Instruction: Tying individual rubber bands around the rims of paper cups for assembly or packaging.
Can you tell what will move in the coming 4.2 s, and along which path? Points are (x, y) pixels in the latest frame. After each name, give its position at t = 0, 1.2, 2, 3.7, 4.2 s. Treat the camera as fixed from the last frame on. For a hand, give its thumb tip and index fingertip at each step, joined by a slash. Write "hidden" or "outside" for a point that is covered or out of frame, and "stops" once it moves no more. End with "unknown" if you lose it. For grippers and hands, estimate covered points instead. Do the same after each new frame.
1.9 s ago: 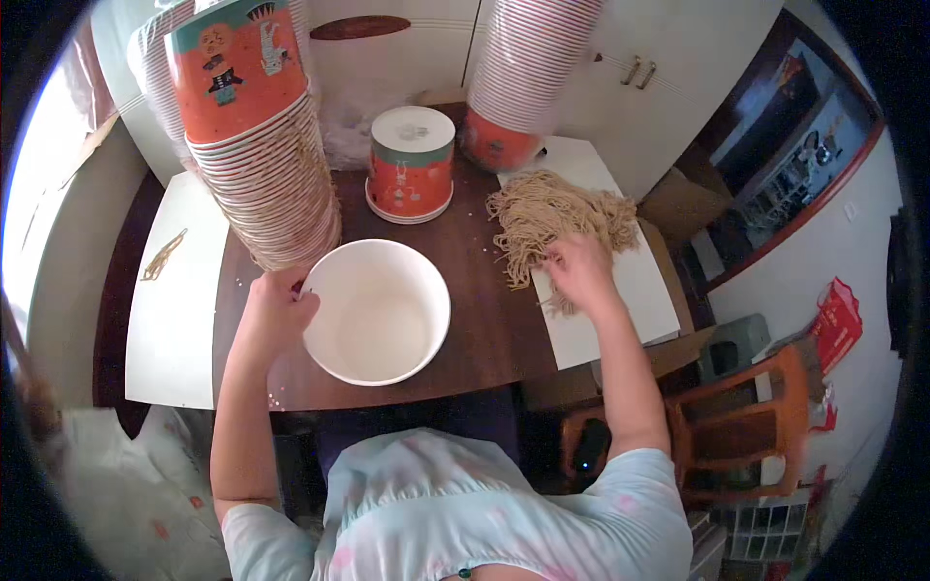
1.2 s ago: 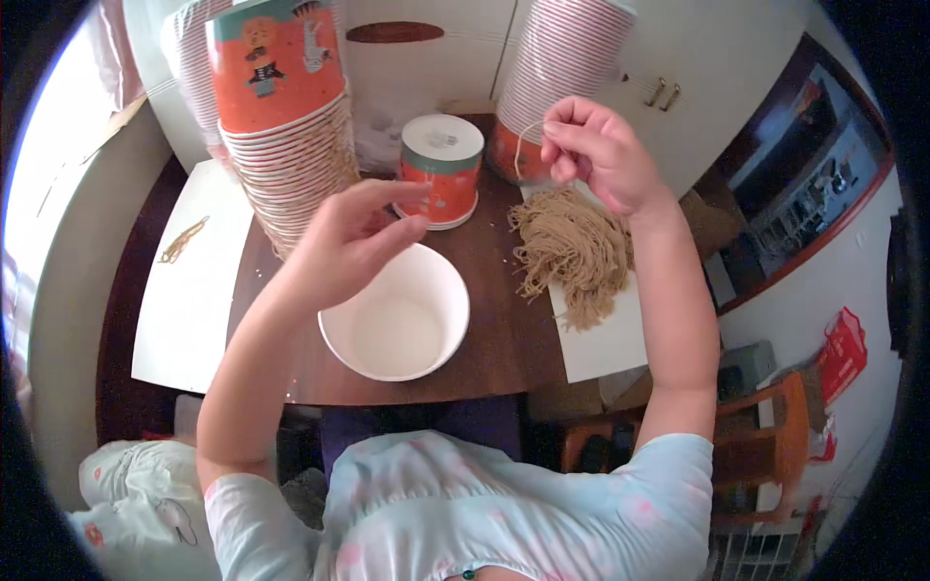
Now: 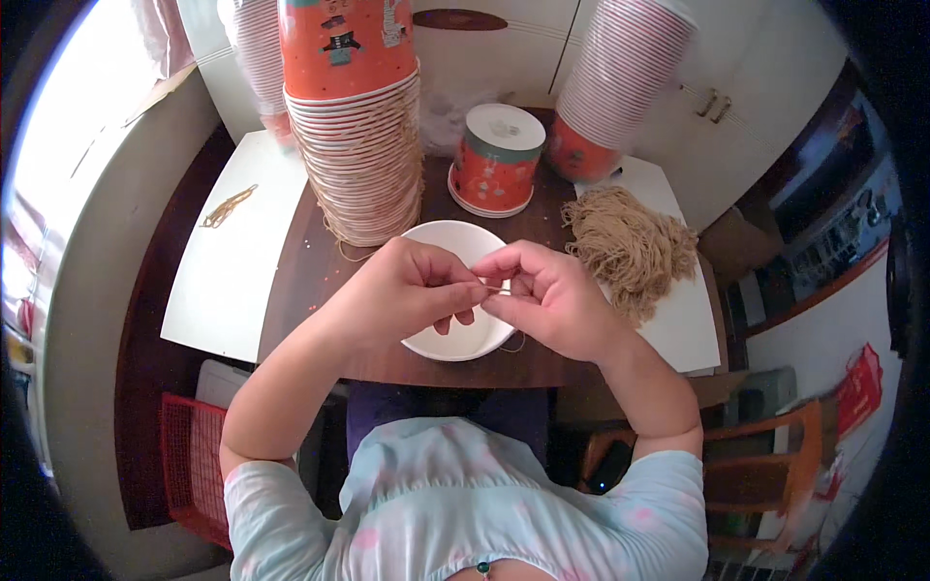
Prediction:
orange paper bucket with white interior: (456, 290) (456, 290) (450, 302) (463, 272) (452, 265)
piece of tan twine: (497, 290) (484, 366) (408, 262) (407, 314) (423, 304)
left hand: (479, 293)/(477, 305) (466, 386)/(473, 373) (379, 260)/(392, 258) (376, 313)/(380, 316) (405, 318)/(411, 301)
right hand: (487, 308)/(477, 272) (496, 368)/(495, 364) (412, 268)/(417, 271) (459, 351)/(469, 331) (464, 328)/(470, 323)

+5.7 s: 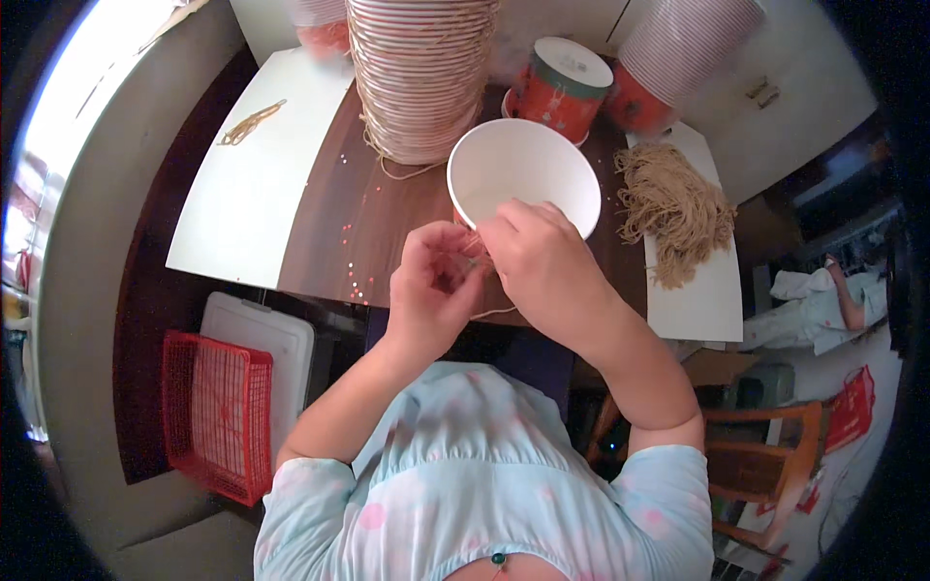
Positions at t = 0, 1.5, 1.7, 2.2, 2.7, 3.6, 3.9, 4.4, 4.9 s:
orange paper bucket with white interior: (523, 180) (454, 168) (454, 171) (456, 174) (460, 172) (459, 173) (457, 171) (452, 188) (487, 198)
piece of tan twine: (477, 261) (464, 252) (465, 251) (465, 255) (467, 253) (471, 257) (457, 269) (480, 306) (468, 301)
left hand: (483, 273)/(461, 234) (452, 254)/(429, 238) (451, 261)/(445, 251) (449, 263)/(448, 252) (447, 259)/(447, 255) (446, 267)/(450, 268) (449, 291)/(450, 289) (479, 352)/(480, 354) (401, 348)/(410, 349)
right hand: (493, 249)/(493, 245) (482, 248)/(467, 245) (483, 248)/(465, 246) (485, 246)/(472, 240) (493, 264)/(501, 235) (496, 255)/(499, 244) (475, 278)/(471, 245) (474, 262)/(478, 255) (544, 259)/(545, 253)

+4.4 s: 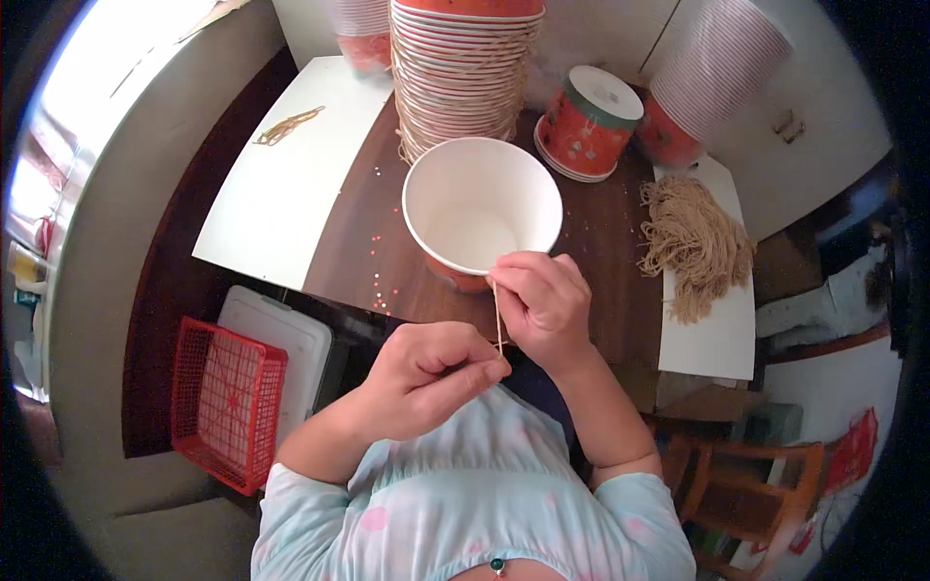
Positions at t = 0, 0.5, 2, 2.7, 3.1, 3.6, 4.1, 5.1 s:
orange paper bucket with white interior: (481, 211) (514, 222) (547, 222) (547, 222) (547, 222) (538, 229) (520, 247) (519, 277)
piece of tan twine: (498, 325) (488, 320) (520, 301) (560, 312) (583, 308) (613, 274) (602, 241) (614, 265)
left hand: (494, 369)/(494, 371) (420, 358)/(428, 360) (525, 300)/(517, 331) (509, 310)/(515, 319) (503, 383)/(509, 375) (457, 209)/(446, 177) (457, 199)/(466, 183) (504, 192)/(495, 184)
right hand: (497, 282)/(501, 277) (564, 285)/(565, 279) (519, 319)/(513, 236) (540, 316)/(540, 276) (521, 384)/(517, 343) (606, 202)/(608, 201) (590, 228)/(593, 226) (594, 264)/(596, 262)

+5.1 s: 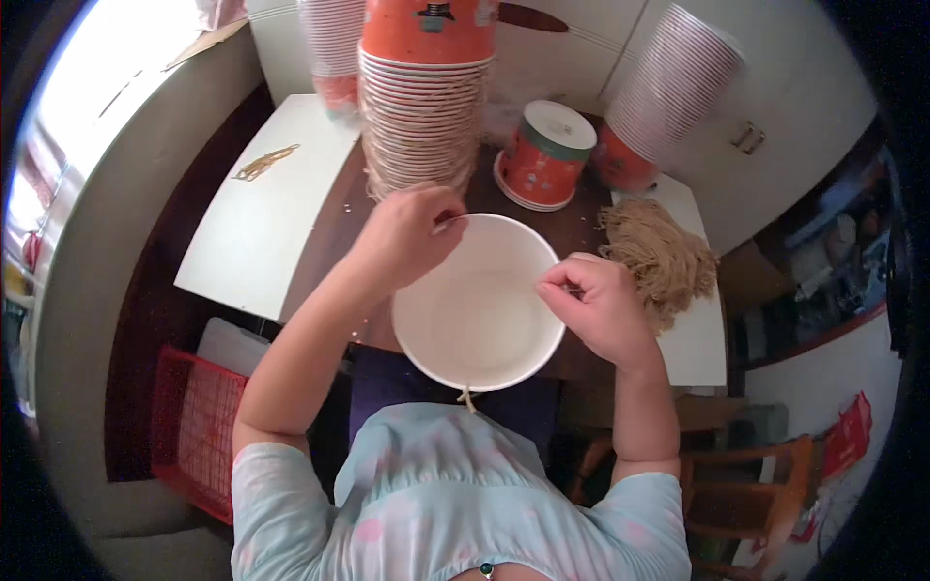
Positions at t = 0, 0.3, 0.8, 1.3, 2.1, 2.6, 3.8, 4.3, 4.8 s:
orange paper bucket with white interior: (478, 304) (485, 311) (487, 314) (488, 313) (487, 310) (490, 313) (484, 307) (503, 302) (503, 310)
piece of tan twine: (567, 289) (569, 287) (561, 282) (561, 280) (557, 275) (559, 276) (523, 376) (575, 343) (576, 282)
left hand: (464, 227)/(456, 220) (472, 232)/(460, 222) (471, 239)/(451, 239) (465, 246)/(463, 238) (460, 243)/(460, 240) (465, 253)/(458, 248) (454, 260)/(450, 235) (447, 265)/(452, 249) (442, 252)/(451, 250)
right hand: (547, 289)/(550, 288) (548, 286)/(548, 286) (539, 281)/(542, 279) (537, 277)/(541, 275) (534, 273)/(539, 270) (533, 273)/(539, 269) (524, 266)/(526, 261) (500, 268)/(501, 265) (477, 263)/(478, 273)

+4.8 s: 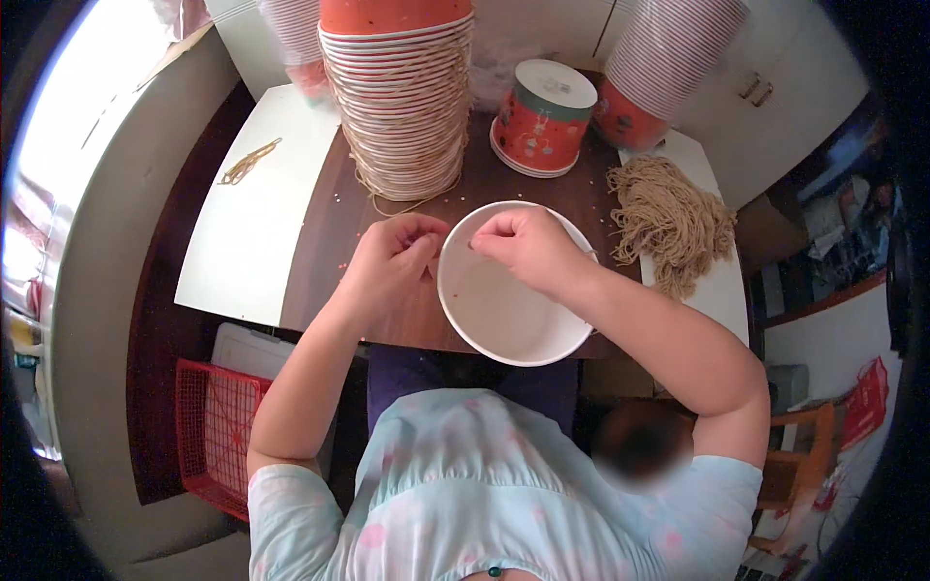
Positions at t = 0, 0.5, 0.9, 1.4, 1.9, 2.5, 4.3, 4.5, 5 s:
orange paper bucket with white interior: (510, 293) (511, 292) (521, 302) (512, 311) (529, 315) (534, 310) (527, 243) (483, 222) (467, 224)
piece of tan twine: (587, 254) (585, 252) (590, 256) (504, 284) (454, 266) (464, 273) (478, 302) (469, 297) (447, 273)
left hand: (436, 235)/(447, 231) (440, 239)/(450, 234) (449, 255)/(451, 249) (415, 238)/(430, 253) (453, 281)/(460, 276) (451, 284)/(455, 279) (471, 306)/(467, 301) (464, 301)/(463, 297) (449, 303)/(446, 301)
right hand: (477, 243)/(479, 254) (473, 242)/(475, 250) (465, 257)/(472, 264) (506, 308)/(514, 283) (446, 265)/(455, 253) (481, 289)/(480, 274) (499, 330)/(502, 317) (494, 314)/(491, 299) (482, 299)/(458, 292)

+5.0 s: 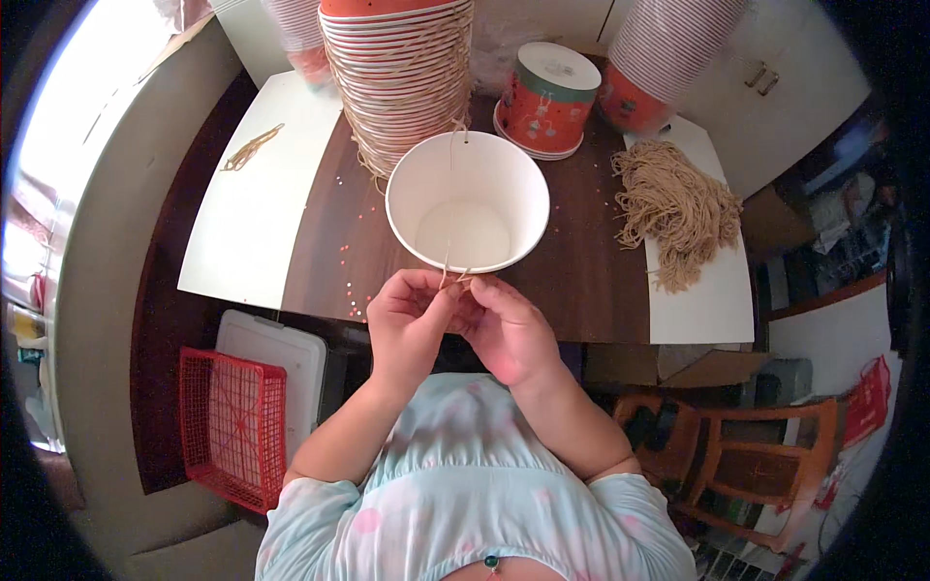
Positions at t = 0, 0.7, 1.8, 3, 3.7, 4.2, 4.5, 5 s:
orange paper bucket with white interior: (468, 203) (469, 202) (461, 197) (462, 199) (430, 220) (437, 231) (460, 243) (255, 89)
piece of tan twine: (448, 253) (463, 254) (452, 261) (460, 226) (421, 218) (413, 235) (413, 283) (390, 224)
left hand: (450, 283)/(447, 282) (461, 293)/(458, 278) (445, 280)/(445, 274) (457, 287)/(448, 284) (455, 238)/(430, 169) (385, 148)/(395, 93) (436, 204)/(469, 139) (166, 204)/(145, 103)
right hand: (483, 279)/(459, 272) (486, 277)/(468, 275) (487, 290)/(500, 274) (455, 294)/(464, 283) (460, 301)/(465, 292) (454, 298)/(466, 290) (475, 180)/(498, 144) (462, 190)/(410, 17)

